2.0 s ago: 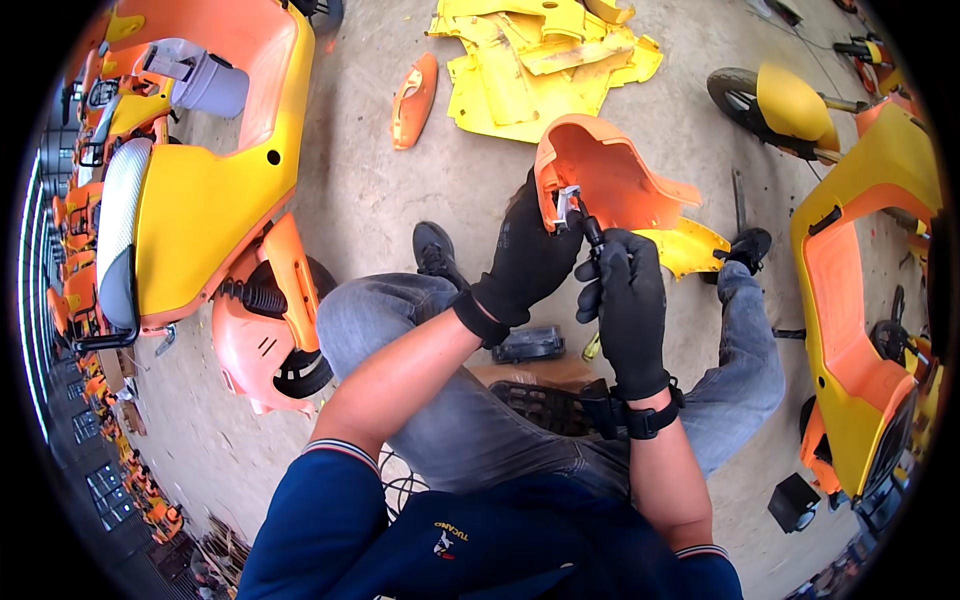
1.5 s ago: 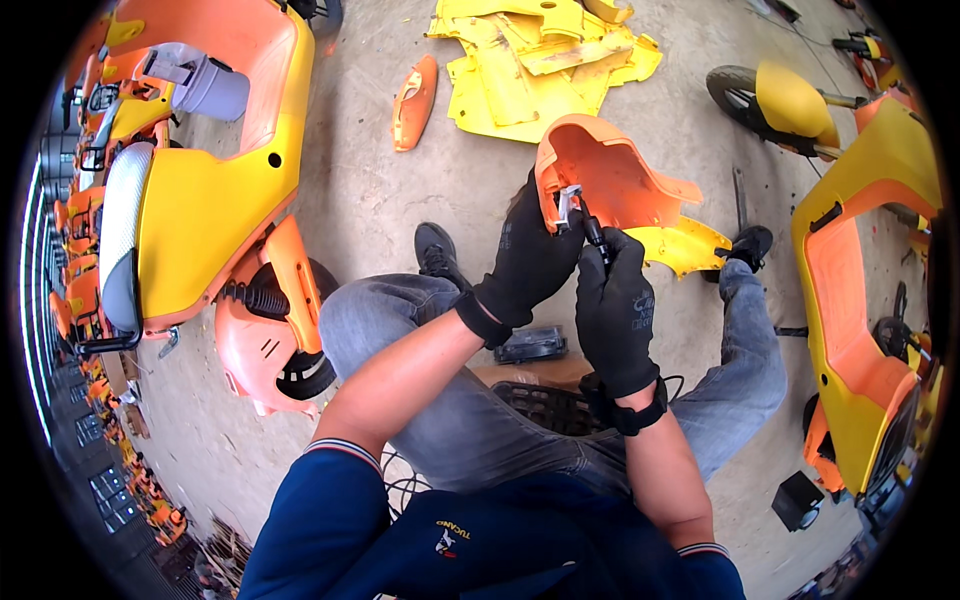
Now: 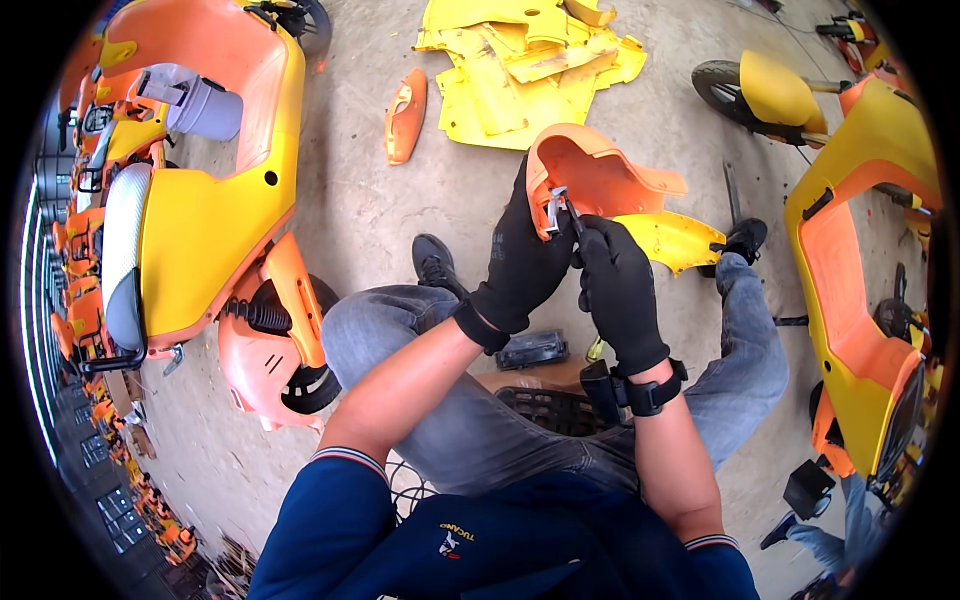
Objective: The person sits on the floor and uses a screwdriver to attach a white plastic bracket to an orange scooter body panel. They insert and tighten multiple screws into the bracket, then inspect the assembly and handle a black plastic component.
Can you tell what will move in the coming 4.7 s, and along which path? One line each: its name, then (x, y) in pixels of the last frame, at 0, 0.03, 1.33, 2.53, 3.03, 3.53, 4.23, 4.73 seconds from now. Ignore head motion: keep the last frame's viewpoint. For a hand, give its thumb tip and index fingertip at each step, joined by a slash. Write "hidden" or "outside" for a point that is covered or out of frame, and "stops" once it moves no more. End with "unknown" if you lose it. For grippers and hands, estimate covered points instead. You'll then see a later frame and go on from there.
orange scooter panel with white bracket: (591, 178) (591, 178) (587, 173) (574, 165) (577, 166) (576, 165) (576, 166) (584, 173)
left hand: (570, 211)/(563, 193) (570, 211)/(563, 193) (566, 211)/(559, 197) (560, 201)/(556, 199) (556, 209)/(542, 165) (553, 204)/(539, 163) (557, 207)/(543, 164) (565, 212)/(561, 198)
right hand: (587, 236)/(583, 232) (589, 234)/(582, 233) (591, 245)/(588, 233) (578, 239)/(579, 235) (577, 239)/(588, 226) (577, 240)/(598, 213) (592, 222)/(575, 241) (591, 229)/(579, 248)

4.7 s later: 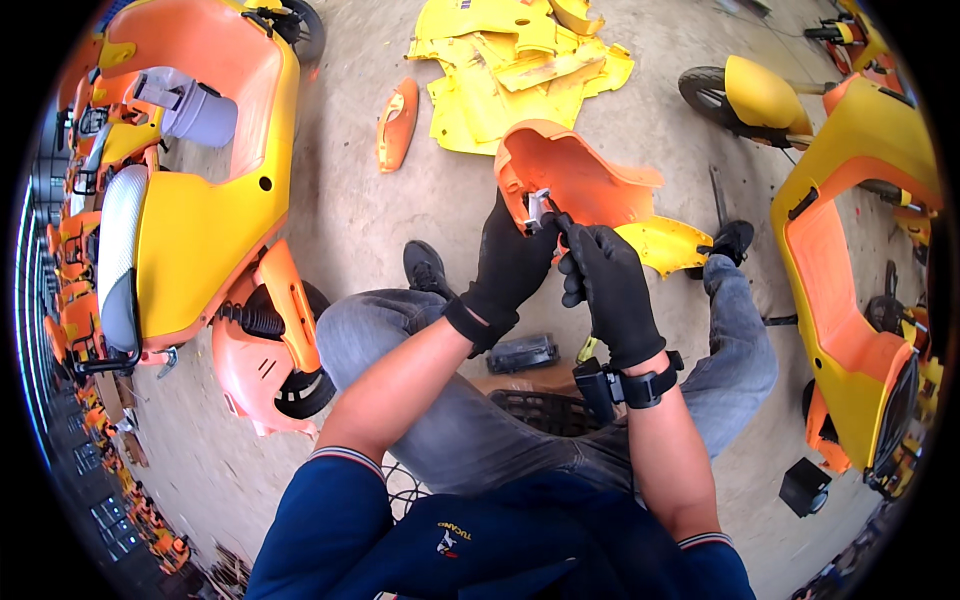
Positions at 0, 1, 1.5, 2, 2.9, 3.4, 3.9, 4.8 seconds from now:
orange scooter panel with white bracket: (570, 177) (573, 183) (600, 190) (607, 185) (561, 171) (526, 171) (519, 180) (562, 163)
black screwdriver: (564, 223) (682, 269) (660, 273) (661, 273) (685, 274) hidden hidden hidden
left hand: (552, 214)/(548, 201) (539, 196)/(540, 192) (566, 189)/(566, 196) (584, 212)/(589, 200) (532, 202)/(532, 191) (491, 206)/(503, 200) (494, 228)/(500, 214) (542, 181)/(541, 161)
right hand: (577, 230)/(566, 249) (661, 249)/(664, 239) (634, 263)/(642, 280) (631, 265)/(636, 280) (694, 244)/(674, 240) (635, 322)/(643, 315) (635, 303)/(640, 300) (681, 242)/(681, 240)

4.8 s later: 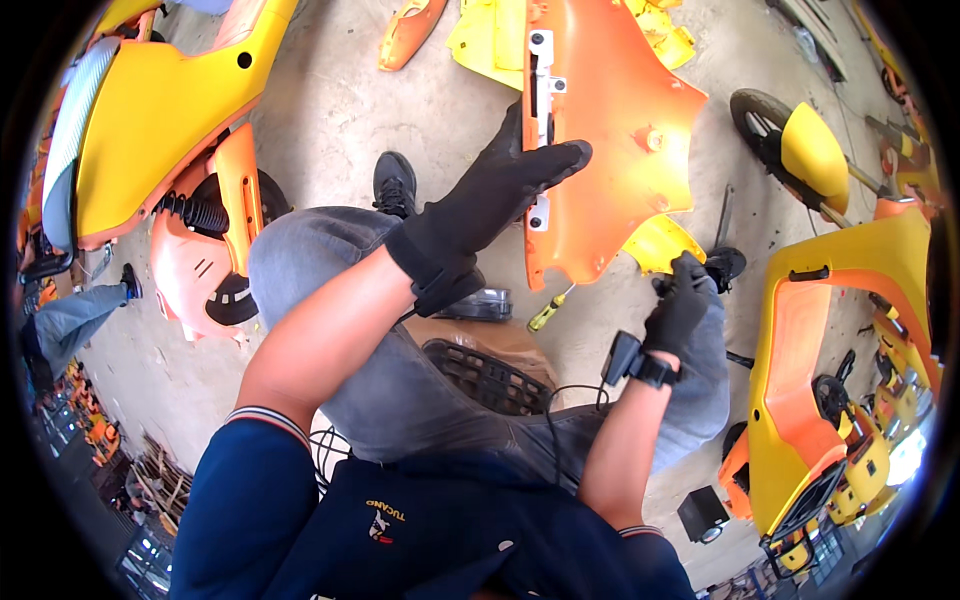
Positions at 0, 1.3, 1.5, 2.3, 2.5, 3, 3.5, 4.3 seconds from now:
orange scooter panel with white bracket: (606, 135) (672, 168) (675, 170) (669, 179) (673, 178) (683, 187) (682, 187) hidden
black screwdriver: hidden (639, 220) (634, 223) (655, 237) (650, 234) (644, 247) stops
left hand: (577, 148)/(579, 120) (622, 189)/(622, 114) (607, 158)/(619, 131) (636, 190)/(642, 137) (639, 197)/(642, 129) (629, 212)/(632, 132) (631, 226)/(637, 141) unknown
right hand: (683, 259)/(684, 255) (597, 215)/(599, 212) (592, 218)/(594, 214) (609, 241)/(614, 230) (608, 241)/(620, 226) (602, 237)/(611, 227) (602, 244)/(609, 236) (596, 247)/(594, 235)

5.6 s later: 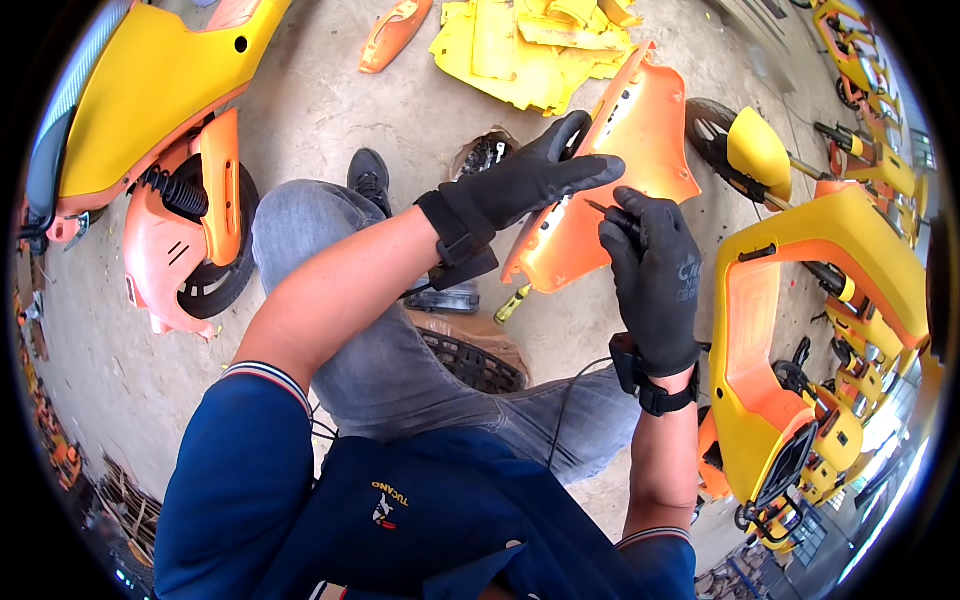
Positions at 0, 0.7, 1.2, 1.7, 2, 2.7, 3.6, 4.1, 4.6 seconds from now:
black screwdriver: (619, 219) (603, 214) (599, 211) (600, 209) (597, 205) (601, 205) stops
left hand: (619, 166)/(605, 126) (622, 167)/(609, 124) (621, 169)/(609, 127) (615, 163)/(610, 129) (614, 158)/(608, 126) (609, 154)/(601, 124) stops
right hand: (611, 231)/(624, 204) (599, 229)/(605, 201) (596, 227)/(603, 201) (601, 229)/(605, 197) (603, 224)/(604, 192) (607, 224)/(611, 190) (607, 219)/(614, 188) (606, 220)/(619, 193) (613, 220)/(620, 194)

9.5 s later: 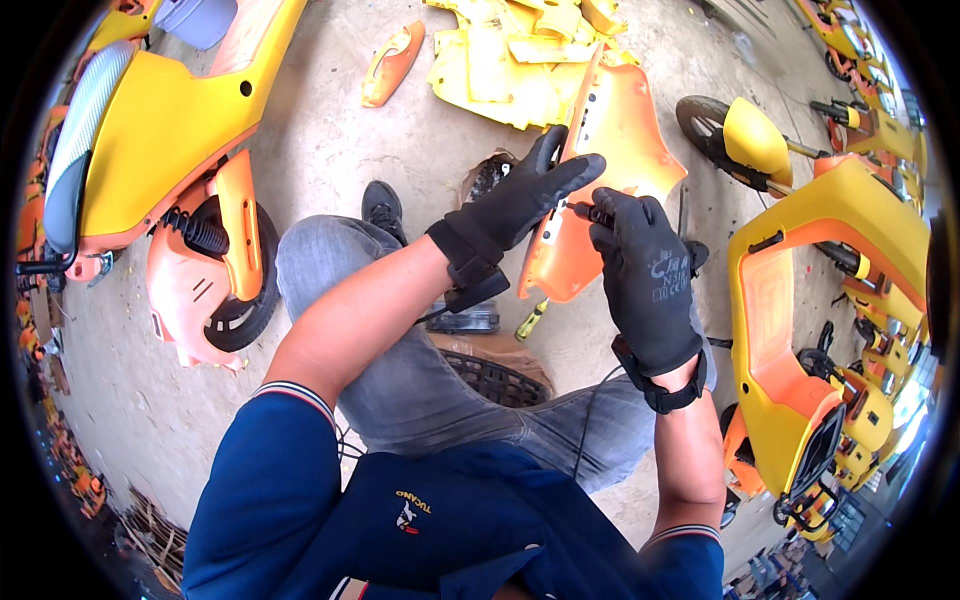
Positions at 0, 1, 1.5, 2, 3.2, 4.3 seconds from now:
orange scooter panel with white bracket: (614, 165) (612, 166) (599, 173) (592, 174) (616, 196) (636, 240)
black screwdriver: (594, 214) (592, 211) (665, 195) (639, 262) (616, 291) (612, 320)
left hand: (596, 159)/(588, 133) (594, 163)/(584, 136) (587, 149)/(586, 132) (565, 142)/(578, 134) (580, 191)/(587, 179) (581, 190)/(581, 183)
right hand: (604, 234)/(604, 201) (589, 220)/(605, 210) (690, 205)/(679, 202) (643, 273)/(632, 257) (597, 270)/(601, 288) (625, 282)/(613, 294)

